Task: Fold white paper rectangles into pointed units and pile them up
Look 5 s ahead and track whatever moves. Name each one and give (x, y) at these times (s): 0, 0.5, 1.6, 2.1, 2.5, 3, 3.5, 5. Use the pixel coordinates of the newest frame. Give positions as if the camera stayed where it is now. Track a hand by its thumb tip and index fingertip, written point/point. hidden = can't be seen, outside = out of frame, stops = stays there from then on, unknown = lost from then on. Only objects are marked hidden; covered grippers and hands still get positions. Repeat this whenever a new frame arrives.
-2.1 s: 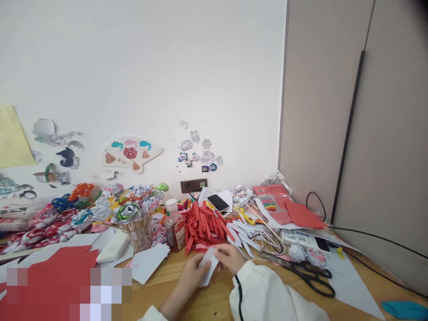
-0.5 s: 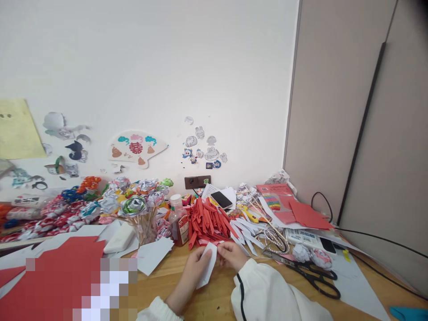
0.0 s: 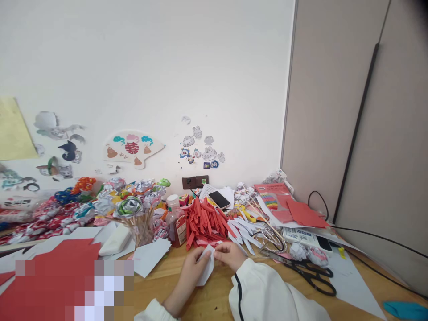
white folded paper piece: (207, 266) (208, 268) (208, 273) (205, 267) (209, 271) (213, 274) (214, 279) (215, 282)
left hand: (212, 251)/(210, 259) (214, 255)/(211, 263) (213, 258)/(211, 261) (212, 253)/(209, 256) (207, 248)/(210, 256) (210, 251)/(212, 260) (213, 258)/(210, 264) (213, 259)/(209, 269)

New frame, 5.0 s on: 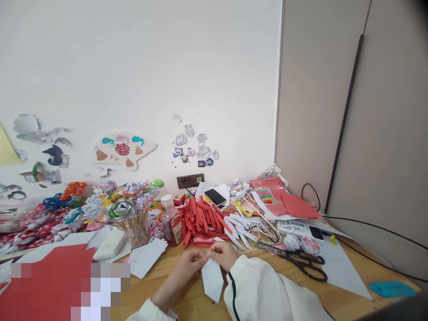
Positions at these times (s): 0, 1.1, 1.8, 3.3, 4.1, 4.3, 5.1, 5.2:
white folded paper piece: (213, 278) (210, 273) (208, 274) (207, 248) (207, 247) (208, 249) (208, 256) (209, 256)
left hand: (210, 256)/(206, 265) (210, 255)/(210, 261) (209, 253)/(206, 264) (200, 244)/(196, 247) (199, 244)/(200, 242) (199, 246)/(199, 244) (204, 248)/(203, 253) (204, 248)/(204, 252)
right hand: (208, 253)/(208, 256) (211, 251)/(210, 251) (211, 252)/(209, 252) (213, 244)/(216, 241) (217, 241)/(214, 236) (217, 240)/(214, 239) (213, 249)/(212, 248) (213, 249)/(212, 248)

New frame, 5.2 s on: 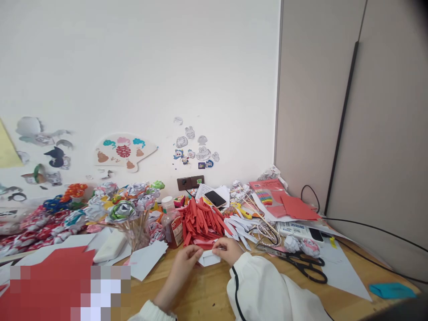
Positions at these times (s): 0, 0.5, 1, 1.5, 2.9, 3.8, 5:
white folded paper piece: (209, 259) (210, 258) (209, 256) (210, 257) (209, 262) (209, 259) (204, 245)
right hand: (213, 251)/(212, 250) (214, 249)/(212, 250) (216, 248)/(212, 244) (218, 247)/(214, 241) (212, 254)/(211, 255) (214, 249)/(211, 244) (209, 252)/(208, 251)

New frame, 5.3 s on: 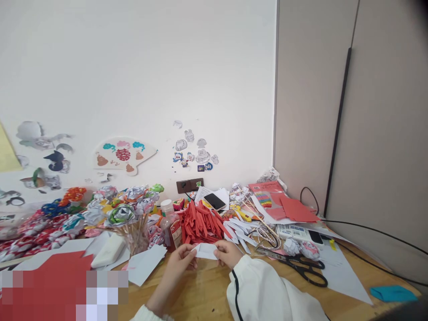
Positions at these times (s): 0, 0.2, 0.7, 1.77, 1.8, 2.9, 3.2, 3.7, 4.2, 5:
left hand: (199, 250)/(197, 252) (201, 251)/(198, 256) (197, 249)/(197, 256) (201, 254)/(202, 251) (201, 254)/(203, 251) (203, 253)/(201, 253) (206, 255)/(205, 253) (205, 253)/(205, 252) (205, 255)/(205, 251) (206, 253)/(208, 248)

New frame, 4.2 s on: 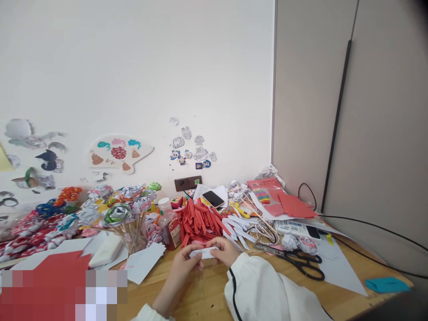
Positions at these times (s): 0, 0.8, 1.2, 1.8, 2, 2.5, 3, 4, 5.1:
left hand: (204, 252)/(204, 249) (205, 250)/(207, 246) (200, 250)/(206, 241) (206, 256)/(207, 254) (204, 254)/(205, 252) (199, 253)/(200, 249) (198, 248)/(199, 252) (195, 244)/(199, 244) (189, 247)/(190, 237)
right hand: (209, 252)/(207, 247) (210, 249)/(207, 249) (213, 244)/(209, 245) (210, 255)/(207, 252) (209, 254)/(206, 250) (206, 257)/(205, 252) (207, 252)/(206, 251) (208, 252)/(211, 257) (211, 253)/(210, 249)

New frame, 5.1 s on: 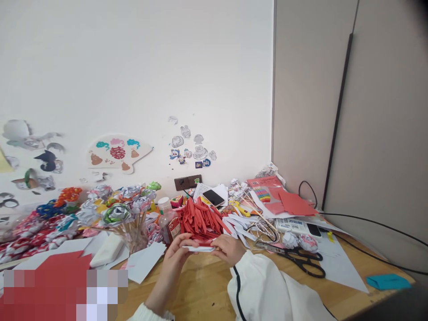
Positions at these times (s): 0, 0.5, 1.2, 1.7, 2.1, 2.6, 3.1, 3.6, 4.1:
white folded paper piece: (201, 249) (202, 249) (208, 250) (208, 250) (208, 251) (208, 252) (207, 253) (207, 254) (209, 251)
left hand: (190, 246)/(190, 236) (202, 253)/(204, 248) (202, 258)/(206, 256) (202, 259)/(210, 248) (203, 259)/(209, 259) (207, 254)/(210, 259) (204, 258)/(208, 265) (207, 255)/(208, 265) (204, 254)/(205, 261)

